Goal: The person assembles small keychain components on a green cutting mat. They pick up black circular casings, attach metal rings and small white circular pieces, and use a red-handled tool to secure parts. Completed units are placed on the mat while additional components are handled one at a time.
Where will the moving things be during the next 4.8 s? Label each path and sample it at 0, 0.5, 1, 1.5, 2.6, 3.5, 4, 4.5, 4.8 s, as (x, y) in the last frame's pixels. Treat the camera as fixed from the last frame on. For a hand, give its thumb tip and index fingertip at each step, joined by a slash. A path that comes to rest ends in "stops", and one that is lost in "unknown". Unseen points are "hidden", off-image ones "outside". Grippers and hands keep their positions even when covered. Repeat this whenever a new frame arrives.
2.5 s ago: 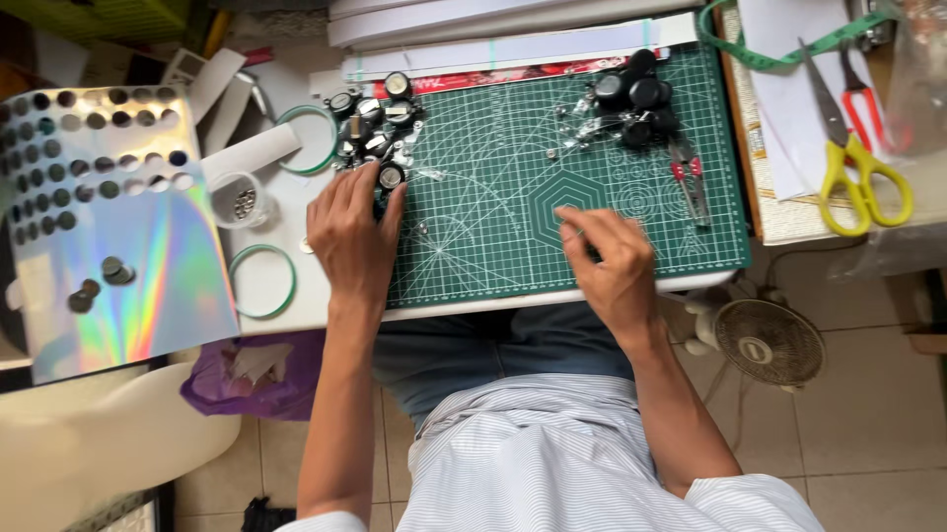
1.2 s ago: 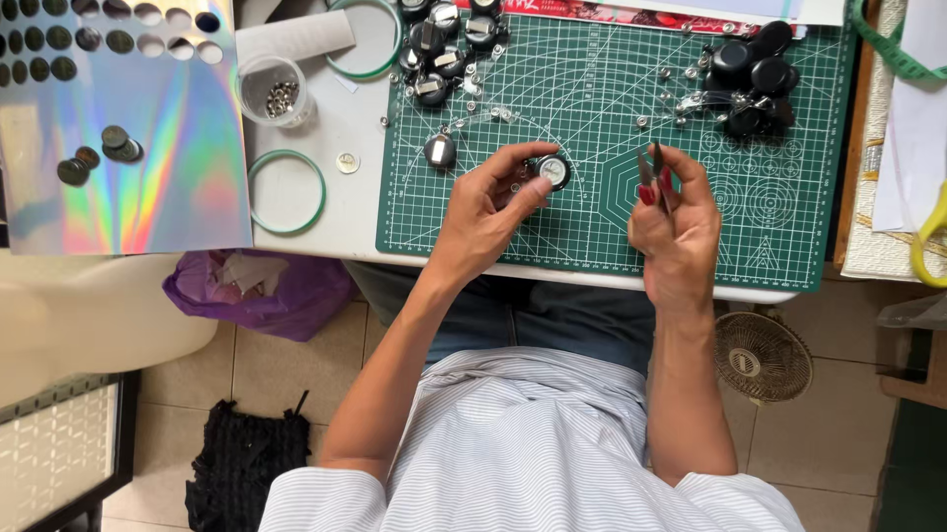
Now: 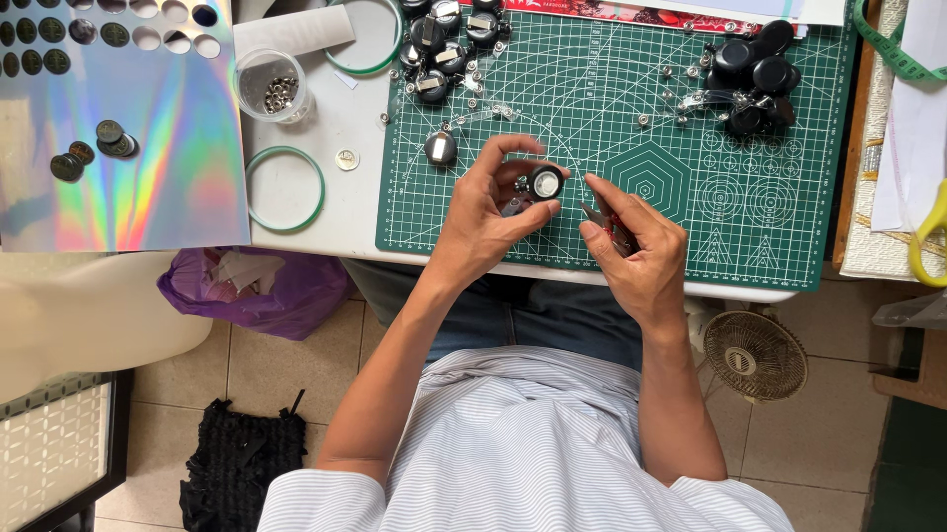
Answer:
black round badge reel with clear strap: (546, 183) (547, 182) (555, 178) (577, 184) (581, 191) (583, 195) stops
small round silver-white sticker: (546, 185) (545, 182) (554, 180) (577, 187) (581, 194) (583, 198) stops
left hand: (560, 205)/(549, 150) (539, 167)/(555, 143) (544, 174)/(557, 149) (561, 192)/(570, 157) (566, 201)/(575, 167) (565, 203)/(579, 173) stops
right hand: (580, 222)/(592, 179) (584, 224)/(596, 181) (582, 228)/(596, 182) (583, 224)/(600, 178) (585, 226)/(601, 183) (588, 227)/(605, 187) (587, 229)/(604, 192) stops

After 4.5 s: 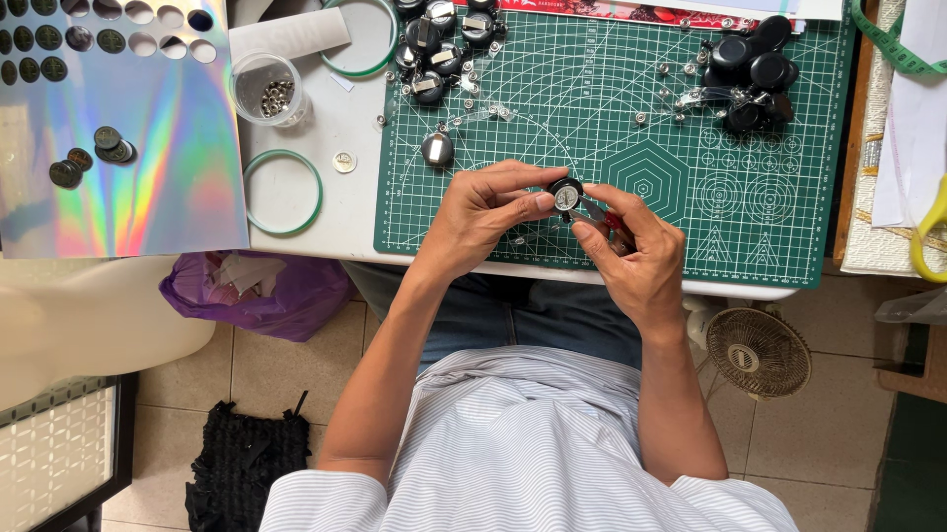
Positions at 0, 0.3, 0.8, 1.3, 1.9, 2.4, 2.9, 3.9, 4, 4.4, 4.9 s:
black round badge reel with clear strap: (565, 195) (565, 195) (566, 198) (565, 200) (566, 201) (566, 203) (563, 203) (559, 192) (558, 193) (535, 201) (532, 192)
red-handled thread snips: (608, 223) (608, 223) (608, 223) (605, 225) (607, 225) (608, 226) (606, 227) (606, 224) (608, 227) (686, 226) (751, 188)
small round silver-white sticker: (565, 198) (565, 198) (566, 201) (565, 203) (566, 204) (567, 206) (565, 206) (560, 194) (560, 195) (535, 201) (532, 192)
left hand: (547, 200)/(563, 172) (549, 200)/(564, 172) (549, 200)/(565, 175) (549, 203)/(566, 179) (553, 206)/(571, 179) (554, 208)/(572, 181) (556, 222)/(569, 181) (551, 207)/(563, 170) (549, 206)/(561, 169) (527, 211)/(538, 176) (520, 204)/(531, 170)
right hand: (574, 225)/(590, 190) (574, 225)/(589, 191) (575, 227)/(589, 200) (575, 226)/(588, 202) (578, 228)/(590, 202) (579, 228)/(589, 204) (579, 228)/(588, 206) (579, 228)/(588, 202) (580, 235)/(591, 208) (659, 232)/(688, 190) (723, 190)/(759, 164)

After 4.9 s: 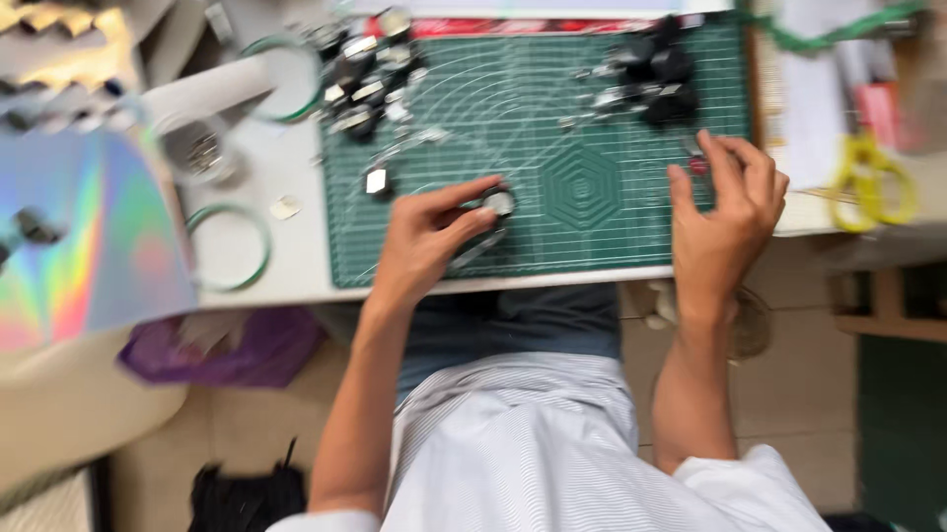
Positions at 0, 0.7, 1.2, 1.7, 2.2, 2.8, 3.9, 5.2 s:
black round badge reel with clear strap: (499, 202) (503, 207) (508, 213) (511, 217) stops
small round silver-white sticker: (499, 202) (504, 208) (511, 214) (514, 218) stops
left hand: (489, 216)/(494, 181) (498, 219)/(502, 184) (504, 233)/(509, 192) (508, 238)/(513, 198) stops
right hand: (675, 173)/(702, 145) (510, 224)/(514, 214) (519, 223)/(522, 220) (522, 225)/(526, 221) stops

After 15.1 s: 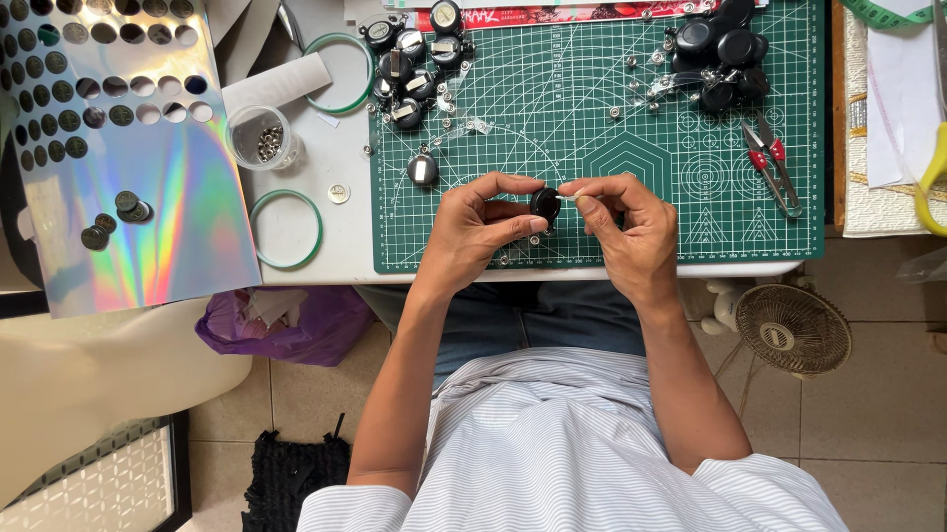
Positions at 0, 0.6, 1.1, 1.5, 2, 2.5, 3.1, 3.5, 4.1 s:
black round badge reel with clear strap: (545, 204) (541, 203) (531, 181) (541, 167) (524, 180) (621, 191) (664, 171) stops
small round silver-white sticker: (568, 197) (569, 204) (583, 202) (602, 198) (598, 221) (717, 245) (649, 277) (347, 219) (337, 188)
left hand: (541, 221)/(540, 187) (539, 224)/(537, 189) (525, 202)/(528, 158) (534, 199)/(537, 158) (539, 220)/(536, 176) (674, 241)/(687, 206) (632, 298)/(629, 283) (352, 224)/(340, 218) (325, 212)/(322, 189)
right hand: (579, 197)/(578, 198) (583, 200)/(580, 204) (599, 199)/(595, 199) (616, 198)/(612, 197) (615, 225)/(607, 221) (736, 250)/(729, 248) (665, 268)/(659, 262) (677, 205)/(682, 196) (653, 208)/(662, 199)

